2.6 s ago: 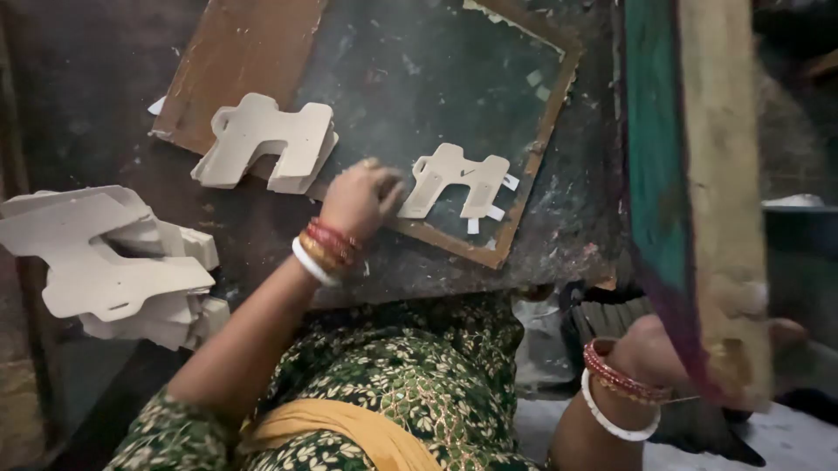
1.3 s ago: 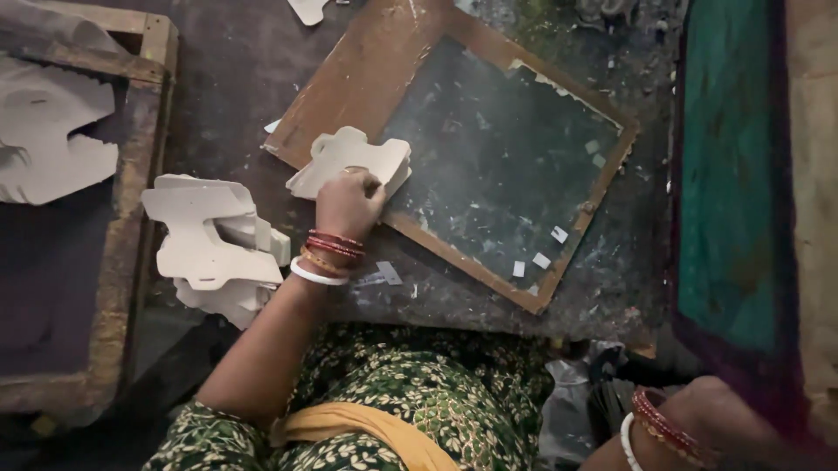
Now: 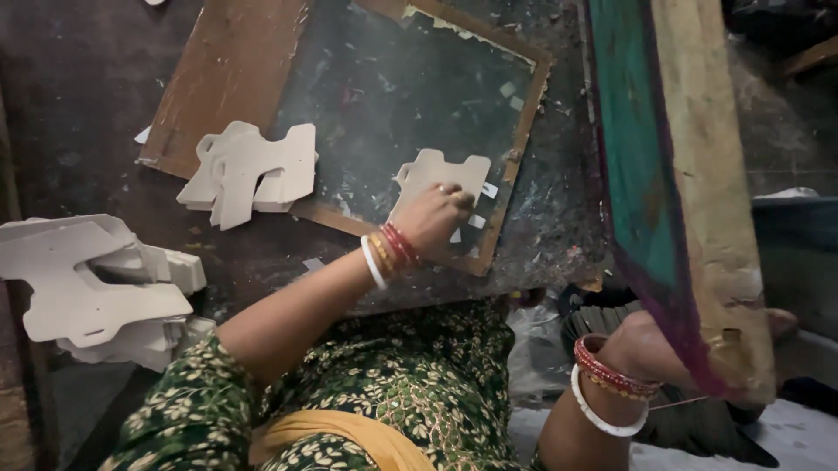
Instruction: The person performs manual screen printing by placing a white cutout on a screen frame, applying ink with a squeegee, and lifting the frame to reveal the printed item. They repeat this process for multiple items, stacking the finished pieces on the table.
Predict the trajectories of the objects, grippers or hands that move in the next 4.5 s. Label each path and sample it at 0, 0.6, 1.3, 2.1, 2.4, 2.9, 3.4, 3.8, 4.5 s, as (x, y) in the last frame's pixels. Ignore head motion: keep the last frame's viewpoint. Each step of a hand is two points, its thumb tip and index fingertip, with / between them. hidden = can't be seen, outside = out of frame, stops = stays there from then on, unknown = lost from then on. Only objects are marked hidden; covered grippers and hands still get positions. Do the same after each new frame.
wooden screen printing frame with green mesh: (668, 164) (664, 166) (475, 112) (458, 112) (458, 112) (458, 112) (461, 106) (629, 128) (659, 132)
small flat squeegee: hidden hidden (502, 224) (488, 153) (457, 195) (409, 276) (506, 239) hidden hidden
white H-shaped cutout: (443, 179) (441, 186) hidden hidden hidden hidden hidden (436, 187) (295, 81)
left hand: (462, 251)/(470, 218) (452, 251)/(467, 225) (381, 308)/(350, 285) (465, 146)/(463, 146) (435, 206)/(435, 207) (395, 314)/(392, 255) (384, 329)/(361, 268) (407, 272)/(411, 264) (258, 80)/(264, 77)
right hand: (721, 316)/(776, 320) (739, 331)/(777, 313) (528, 247)/(525, 229) (496, 164)/(488, 145) (472, 222)/(464, 201) (426, 298)/(411, 273) (511, 279)/(525, 259) (672, 280)/(723, 295) (713, 280)/(761, 291)

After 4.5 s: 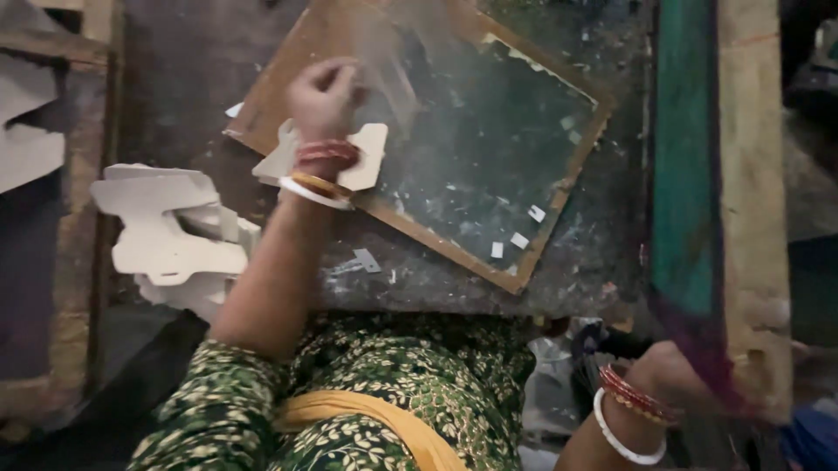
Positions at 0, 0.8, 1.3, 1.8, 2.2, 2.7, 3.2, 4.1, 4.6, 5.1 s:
wooden screen printing frame with green mesh: (720, 177) (721, 187) (725, 201) (591, 147) (544, 120) (533, 118) (533, 118) (542, 117) (738, 204) (728, 211)
small flat squeegee: hidden hidden hidden (641, 278) (529, 198) (520, 156) (472, 265) (552, 269) hidden hidden
white H-shaped cutout: (343, 152) (457, 189) (494, 193) (486, 189) stops
left hand: (353, 66)/(357, 65) (470, 233)/(488, 211) (496, 259)/(516, 229) (477, 298)/(484, 296) (414, 297)/(381, 273) (493, 153)/(490, 156) (446, 284)/(448, 263) (431, 320)/(427, 257) (441, 278)/(445, 269) (450, 173)/(445, 172)
right hand: (754, 328)/(804, 347) (786, 347)/(796, 325) (758, 341)/(803, 355) (632, 306)/(649, 293) (556, 217)/(544, 194) (539, 176)/(524, 152) (483, 294)/(469, 268) (554, 297)/(563, 276) (749, 351)/(812, 338) (798, 311)/(764, 308)

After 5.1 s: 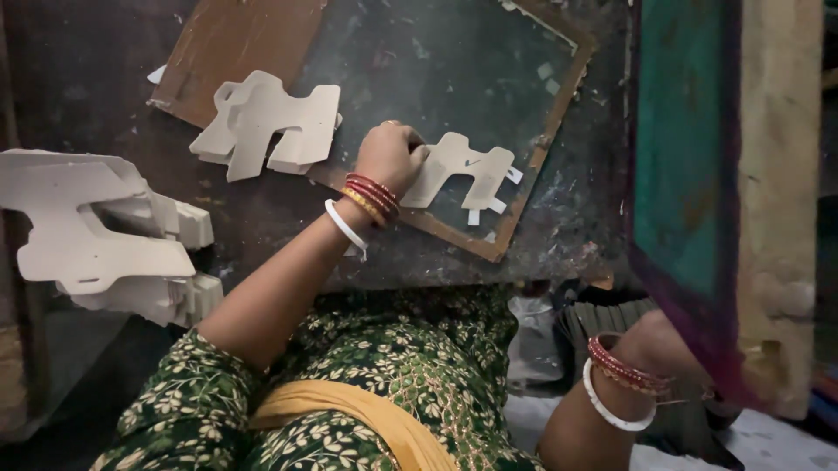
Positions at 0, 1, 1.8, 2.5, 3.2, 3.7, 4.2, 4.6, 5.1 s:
wooden screen printing frame with green mesh: (720, 177) (720, 109) (703, 163) (704, 151) (621, 129) (515, 77) (499, 77) stops
small flat squeegee: hidden hidden hidden hidden hidden (549, 209) (476, 146) (469, 169) (447, 246)
white H-shaped cutout: (281, 118) (329, 154) (468, 162) stops
left hand: (425, 149)/(420, 147) (364, 188)/(361, 174) (483, 239)/(493, 206) (475, 219)/(496, 195) (483, 281)/(497, 268) (396, 287)/(357, 261) (383, 291)/(356, 263) (376, 294)/(349, 266) (376, 290)/(352, 260)
right hand: (799, 287)/(761, 283) (738, 315)/(784, 317) (730, 300)/(779, 317) (753, 302)/(799, 343) (682, 284)/(724, 276) (556, 223)/(565, 211) (488, 162)/(480, 142) (485, 192)/(461, 168) (460, 275)/(437, 246)

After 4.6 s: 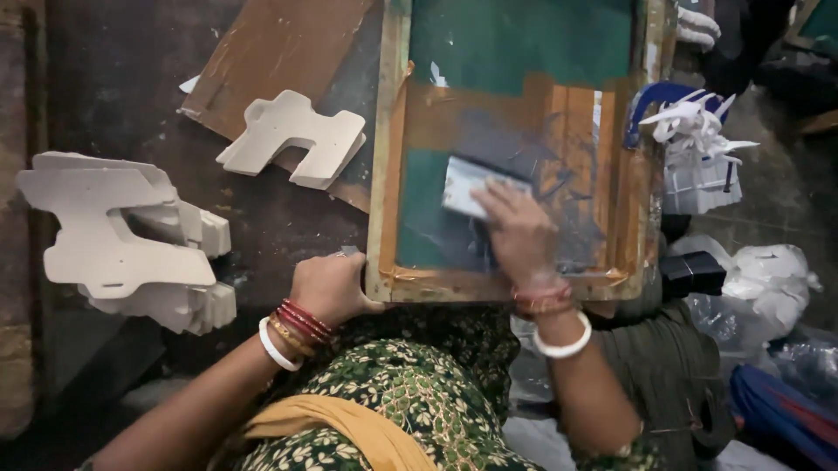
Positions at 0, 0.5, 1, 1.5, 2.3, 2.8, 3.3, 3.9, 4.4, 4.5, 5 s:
wooden screen printing frame with green mesh: (519, 105) (519, 105) (528, 101) (689, 173) (690, 177) (531, 103) (520, 102) (634, 144) (701, 174) (709, 178) (714, 161)
small flat squeegee: (482, 190) (457, 265) (491, 261) hidden hidden (494, 255) (451, 247) hidden hidden hidden hidden
white H-shaped cutout: (473, 180) (473, 180) (473, 180) (473, 180) (467, 173) hidden hidden (466, 192) (455, 153) (371, 37) outside
left hand: (383, 309)/(357, 278) (382, 304)/(359, 272) (405, 314)/(373, 289) (420, 264)/(417, 256) (434, 155)/(429, 155) (407, 275)/(395, 257) (392, 304)/(354, 267) (439, 256)/(445, 229) (412, 128)/(404, 120) (314, 59)/(313, 58) (330, 170)/(325, 165)
right hand: (496, 213)/(475, 189) (468, 295)/(448, 265) (506, 287)/(501, 266) (719, 317)/(751, 329) (701, 292)/(758, 326) (529, 281)/(522, 261) (464, 261)/(447, 247) (643, 287)/(687, 300) (715, 363)/(752, 347) (717, 339)/(766, 352) (705, 347)/(756, 381)

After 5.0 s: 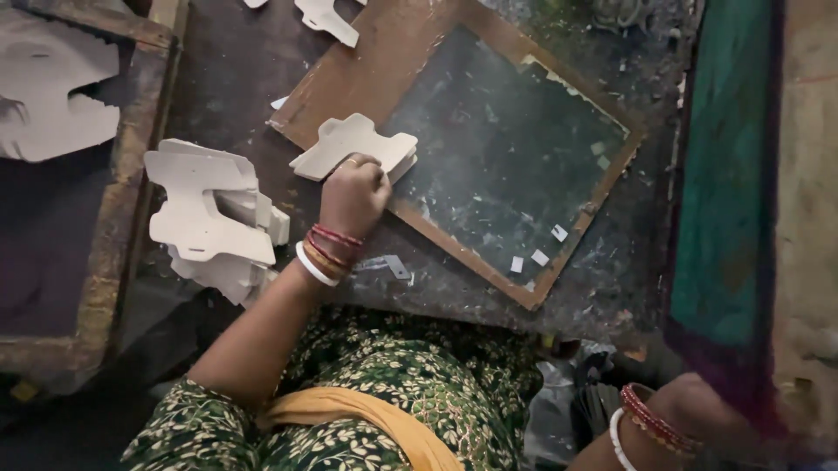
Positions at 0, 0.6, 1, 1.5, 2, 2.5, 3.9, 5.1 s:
wooden screen printing frame with green mesh: (759, 196) (747, 228) (747, 223) (761, 228) (771, 231) (620, 149) (562, 140) (562, 140)
small flat squeegee: hidden hidden hidden hidden hidden (594, 299) (525, 272) (483, 260)
white H-shaped cutout: (357, 145) (527, 189) (529, 201) (536, 194) (534, 204) hidden hidden hidden
left hand: (390, 182)/(386, 178) (538, 235)/(548, 220) (522, 268)/(541, 247) (538, 243)/(548, 234) (525, 275)/(531, 250) (474, 291)/(490, 286) (425, 310)/(416, 279) (417, 311)/(396, 285)
right hand: (753, 385)/(810, 425) (780, 366)/(819, 400) (762, 364)/(801, 392) (765, 351)/(814, 389) (793, 390)/(824, 383) (599, 319)/(618, 304) (541, 286)/(536, 270) (489, 283)/(480, 260)

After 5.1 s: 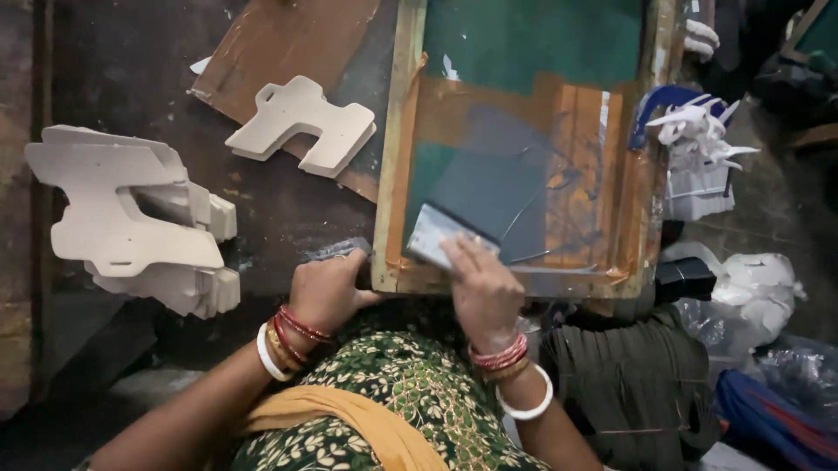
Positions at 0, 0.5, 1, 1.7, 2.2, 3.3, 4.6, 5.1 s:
wooden screen printing frame with green mesh: (524, 105) (527, 87) (654, 143) (671, 148) (680, 147) (699, 179) (528, 105) (528, 105)
small flat squeegee: (449, 239) (457, 244) hidden hidden hidden hidden (472, 224) (465, 259)
white H-shaped cutout: (304, 116) (304, 116) (304, 116) (304, 116) (310, 132) (478, 177) hidden hidden
left hand: (383, 295)/(358, 269) (388, 292)/(374, 277) (418, 208)/(419, 205) (332, 109)/(322, 106) (347, 164)/(342, 159) (485, 240)/(501, 211) (397, 299)/(354, 274) (402, 293)/(361, 270)
right hand: (456, 263)/(447, 239) (465, 273)/(457, 247) (662, 305)/(720, 330) (655, 360)/(724, 347) (682, 375)/(752, 390) (703, 314)/(753, 344) (486, 248)/(464, 225) (477, 289)/(460, 258)

